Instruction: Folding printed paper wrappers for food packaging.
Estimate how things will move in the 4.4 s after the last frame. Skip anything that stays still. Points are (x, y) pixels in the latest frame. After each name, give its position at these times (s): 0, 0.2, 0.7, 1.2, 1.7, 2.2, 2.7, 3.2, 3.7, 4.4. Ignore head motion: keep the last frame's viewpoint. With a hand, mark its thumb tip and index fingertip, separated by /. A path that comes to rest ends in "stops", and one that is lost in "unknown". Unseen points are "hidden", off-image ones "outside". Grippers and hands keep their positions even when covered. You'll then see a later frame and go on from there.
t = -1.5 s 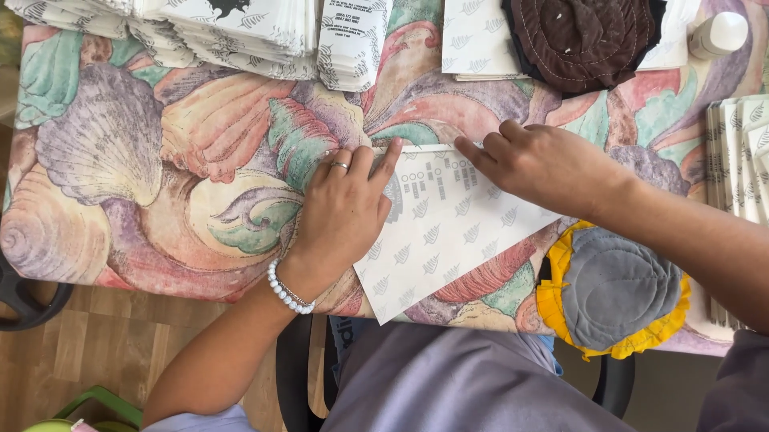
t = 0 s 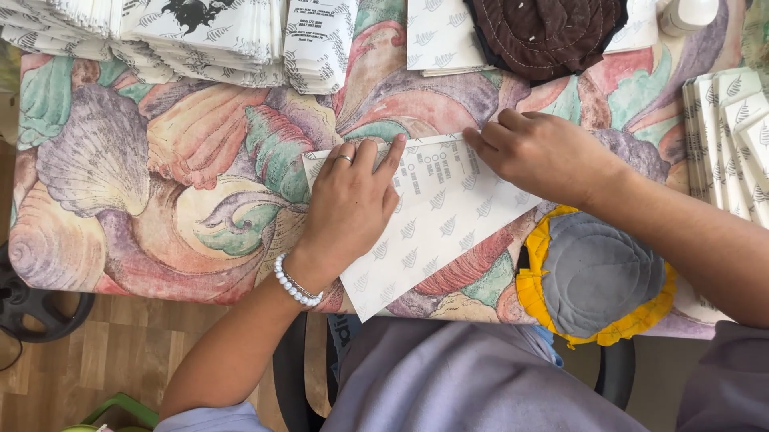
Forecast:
white leaf-printed paper wrapper: (418, 211) (419, 210) (418, 211) (407, 219) (410, 218) (409, 224) (407, 213) (429, 186) (385, 124) (430, 205)
left hand: (389, 184)/(401, 137) (395, 186)/(406, 138) (398, 183)/(407, 139) (360, 188)/(363, 153) (369, 194)/(369, 158) (367, 193)/(369, 152) (398, 173)/(396, 146) (403, 155)/(407, 133) (310, 189)/(310, 165) (333, 184)/(318, 142)
right hand: (495, 145)/(492, 143) (498, 145)/(493, 143) (523, 126)/(540, 131) (476, 148)/(475, 151) (404, 156)/(403, 158) (441, 155)/(434, 177) (504, 148)/(494, 147) (582, 102)/(576, 42) (434, 160)/(430, 125) (436, 163)/(409, 129)

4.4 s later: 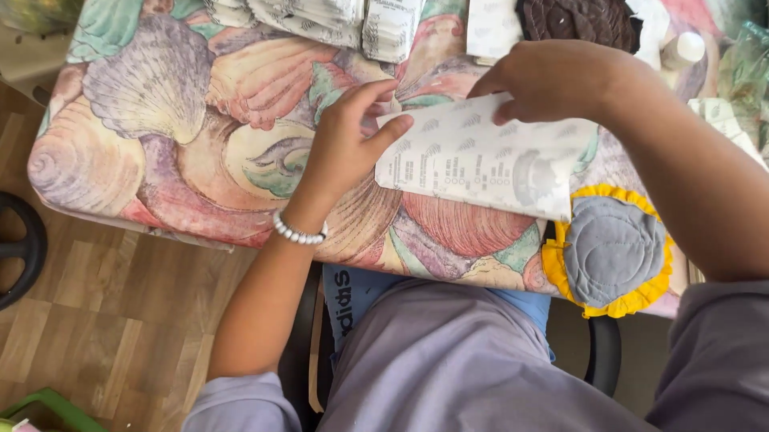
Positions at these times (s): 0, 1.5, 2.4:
left hand: (409, 122)/(398, 85) (394, 192)/(399, 190) (398, 188)/(397, 192)
right hand: (498, 119)/(471, 93) (431, 198)/(429, 195) (455, 195)/(446, 192)

